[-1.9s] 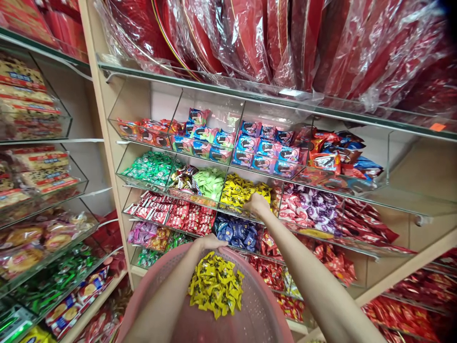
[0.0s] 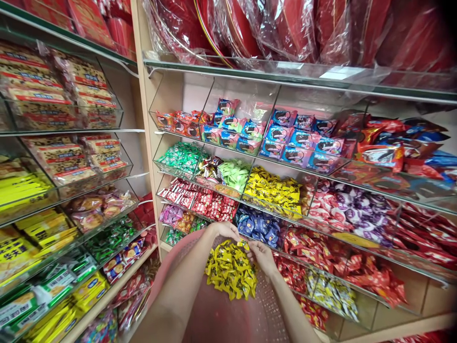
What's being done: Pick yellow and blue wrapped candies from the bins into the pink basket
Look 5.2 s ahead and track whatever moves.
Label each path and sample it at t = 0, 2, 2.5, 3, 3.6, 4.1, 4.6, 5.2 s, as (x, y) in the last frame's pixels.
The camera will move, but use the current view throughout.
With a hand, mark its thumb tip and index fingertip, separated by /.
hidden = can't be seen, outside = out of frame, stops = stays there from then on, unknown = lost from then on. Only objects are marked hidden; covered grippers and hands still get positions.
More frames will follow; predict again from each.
pink plastic basket: (218, 303) (220, 297) (226, 286) (222, 283) (227, 298) (218, 306) (220, 309) (223, 305)
yellow wrapped candy: hidden hidden hidden (266, 194) (283, 185) (244, 238) (244, 243) hidden
right hand: (249, 241)/(248, 246) (252, 253)/(251, 255) (271, 200)/(269, 200) (266, 190)/(264, 191) (284, 183)/(281, 183) (250, 236)/(251, 238) (248, 238)/(247, 240) (248, 241)/(248, 245)

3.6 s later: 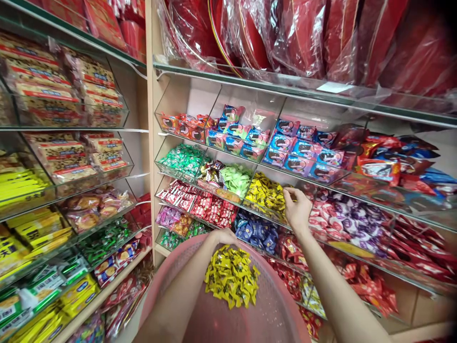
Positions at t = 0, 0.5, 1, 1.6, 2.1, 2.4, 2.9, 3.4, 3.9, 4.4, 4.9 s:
pink plastic basket: (225, 307) (215, 314) (217, 318) (221, 314) (220, 312) (220, 317) (219, 318) (217, 312) (222, 304) (224, 301) (225, 311)
yellow wrapped candy: (285, 193) (244, 244) (243, 249) hidden hidden hidden hidden hidden hidden hidden hidden
yellow wrapped candy: hidden hidden hidden hidden hidden hidden hidden hidden hidden (271, 201) (280, 204)
left hand: (240, 248)/(238, 249) (232, 249)/(238, 249) (238, 253)/(236, 251) (240, 254)/(238, 250) (243, 246)/(234, 249) (242, 246)/(234, 250) (242, 247)/(235, 252) (242, 246)/(235, 250) (243, 244)/(238, 246) (252, 242)/(238, 246) (252, 241)/(238, 247)
right hand: (286, 191)/(283, 191) (250, 242)/(250, 245) (248, 245)/(246, 246) (247, 247)/(247, 251) (256, 250)/(256, 256) (255, 256)/(256, 264) (253, 261)/(252, 267) (254, 261)/(254, 263) (269, 235)/(268, 242) (272, 201)/(272, 200) (278, 203)/(278, 206)

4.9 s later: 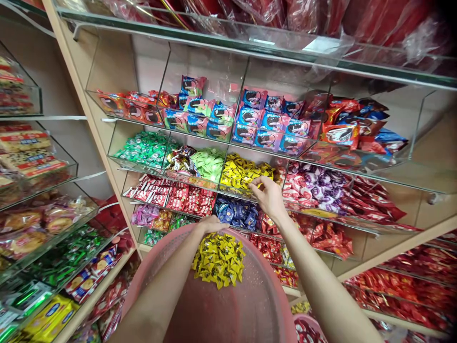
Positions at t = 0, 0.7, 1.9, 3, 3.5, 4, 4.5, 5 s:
pink plastic basket: (211, 297) (210, 307) (206, 297) (207, 292) (209, 296) (204, 295) (208, 301) (206, 300)
yellow wrapped candy: (253, 185) (238, 254) hidden hidden hidden hidden hidden hidden
yellow wrapped candy: hidden hidden hidden hidden (265, 182) (223, 235) stops
left hand: (231, 225)/(219, 234) (230, 226)/(218, 235) (231, 227)/(218, 235) (229, 228)/(217, 234) (226, 226)/(216, 234) (225, 227)/(220, 234) (219, 236)/(219, 235) (221, 236)/(219, 233)
right hand: (251, 184)/(251, 187) (238, 262)/(242, 256) (240, 263)/(242, 263) (269, 190)/(267, 190) (260, 187)/(259, 183) (228, 238)/(226, 232) (224, 237)/(221, 223) (225, 236)/(228, 244)

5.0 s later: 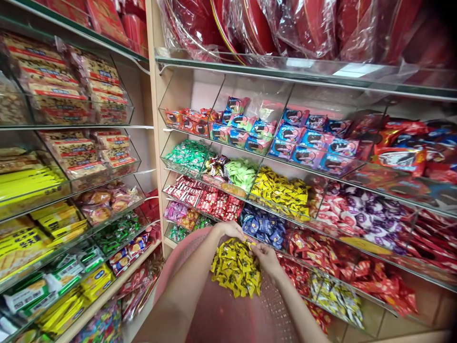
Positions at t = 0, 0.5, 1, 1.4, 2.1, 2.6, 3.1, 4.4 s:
pink plastic basket: (227, 303) (229, 302) (226, 303) (222, 301) (223, 293) (226, 300) (226, 305) (226, 306)
yellow wrapped candy: hidden hidden hidden hidden hidden (277, 193) (295, 193) (262, 264)
left hand: (246, 243)/(244, 241) (245, 241)/(245, 241) (245, 237)/(242, 241) stops
right hand: (251, 244)/(253, 253) (253, 243)/(254, 251) (253, 243)/(255, 252) (246, 246)/(248, 254) (284, 207)/(279, 206) (276, 192)/(276, 193) (292, 193)/(288, 195) (264, 267)/(262, 272)

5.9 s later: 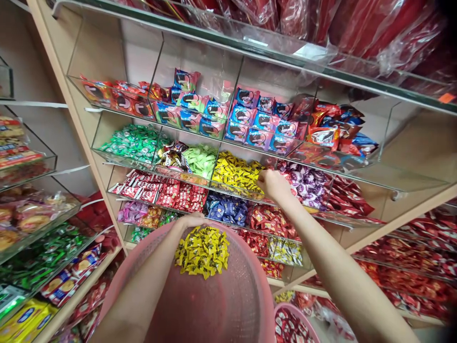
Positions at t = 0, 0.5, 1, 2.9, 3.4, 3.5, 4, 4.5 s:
pink plastic basket: (189, 291) (191, 298) (191, 300) (194, 289) (148, 299) (144, 304) (237, 307) (236, 317)
pile of yellow wrapped candies: (202, 251) (204, 252) (204, 254) (205, 249) (157, 255) (154, 254) (196, 270) (197, 284)
yellow wrapped candy: (260, 178) (227, 240) (222, 241) hidden hidden hidden hidden hidden
left hand: (211, 223)/(203, 227) (213, 225)/(204, 228) (215, 226)/(205, 230) (206, 223)/(203, 218) (156, 225)/(148, 230) (154, 226)/(145, 231) (179, 245)/(175, 252) (179, 262)/(177, 266)
right hand: (261, 181)/(259, 182) (226, 243)/(229, 246) (224, 243)/(225, 249) (267, 320)/(263, 297) unknown

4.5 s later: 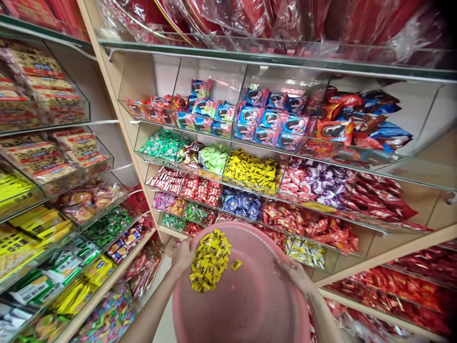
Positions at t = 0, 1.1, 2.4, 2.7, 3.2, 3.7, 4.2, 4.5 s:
pink plastic basket: (241, 291) (249, 277) (253, 267) (253, 262) (246, 256) (240, 265) (241, 256) (239, 256)
pile of yellow wrapped candies: (210, 260) (219, 252) hidden (224, 252) (215, 257) (210, 261) (212, 258) (214, 256)
left hand: (196, 241)/(195, 244) (207, 233)/(204, 235) (211, 230)/(209, 233) (212, 234)/(208, 237) (201, 239)/(201, 247) (196, 243)/(196, 249) (199, 240)/(198, 245) (200, 238)/(198, 245)
right hand: (278, 258)/(273, 256) (289, 256)/(282, 254) unknown

